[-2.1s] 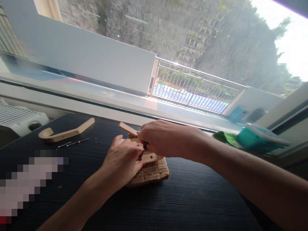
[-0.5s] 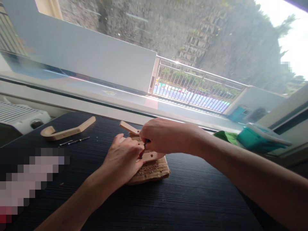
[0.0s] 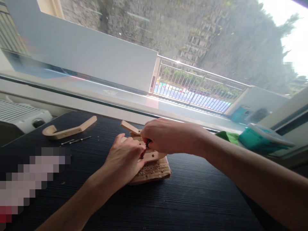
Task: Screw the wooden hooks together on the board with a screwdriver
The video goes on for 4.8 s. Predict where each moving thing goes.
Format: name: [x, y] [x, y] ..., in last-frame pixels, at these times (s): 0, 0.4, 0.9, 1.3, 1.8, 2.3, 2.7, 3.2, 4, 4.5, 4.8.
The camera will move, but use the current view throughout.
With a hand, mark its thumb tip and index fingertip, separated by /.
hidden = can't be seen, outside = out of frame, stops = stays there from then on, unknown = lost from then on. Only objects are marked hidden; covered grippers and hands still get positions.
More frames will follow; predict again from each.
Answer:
right hand: [152, 144]/[152, 149] [155, 142]/[151, 146] [153, 146]/[148, 145] [153, 143]/[151, 147] [155, 143]/[152, 147] [155, 147]/[148, 145] [151, 145]/[149, 148] [153, 146]/[153, 149] [151, 142]/[145, 146] [157, 142]/[147, 144] [155, 141]/[149, 145]

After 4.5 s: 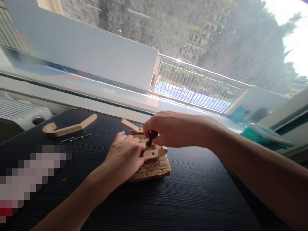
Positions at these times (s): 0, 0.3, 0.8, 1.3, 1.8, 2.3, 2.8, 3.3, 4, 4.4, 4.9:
right hand: [157, 140]/[148, 142] [155, 139]/[149, 143] [156, 141]/[150, 144] [152, 142]/[146, 142] [150, 142]/[153, 147] [155, 142]/[152, 147] [155, 143]/[148, 144] [151, 140]/[150, 146] [156, 139]/[153, 144] [158, 143]/[153, 146] [149, 140]/[150, 145]

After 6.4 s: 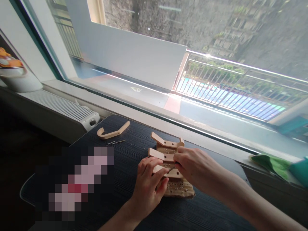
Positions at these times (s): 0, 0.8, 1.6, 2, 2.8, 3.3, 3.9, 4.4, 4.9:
left hand: [163, 176]/[169, 171] [162, 178]/[167, 171] [162, 176]/[164, 162] [163, 176]/[162, 161] [163, 176]/[163, 162] stops
right hand: [177, 162]/[178, 169] [182, 167]/[181, 171] [182, 168]/[180, 170] [178, 166]/[179, 172] [180, 168]/[180, 172] [181, 166]/[179, 167] [179, 167]/[179, 169] [178, 166]/[179, 171] [180, 164]/[179, 168]

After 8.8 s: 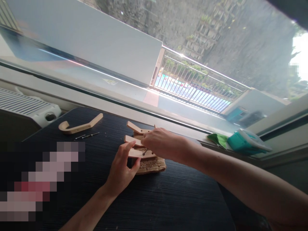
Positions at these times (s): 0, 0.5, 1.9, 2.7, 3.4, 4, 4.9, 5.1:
right hand: [150, 146]/[148, 150] [152, 145]/[149, 148] [156, 144]/[157, 148] [157, 143]/[157, 147] [156, 146]/[155, 149] [154, 145]/[151, 148] [154, 145]/[153, 148] [154, 146]/[154, 147]

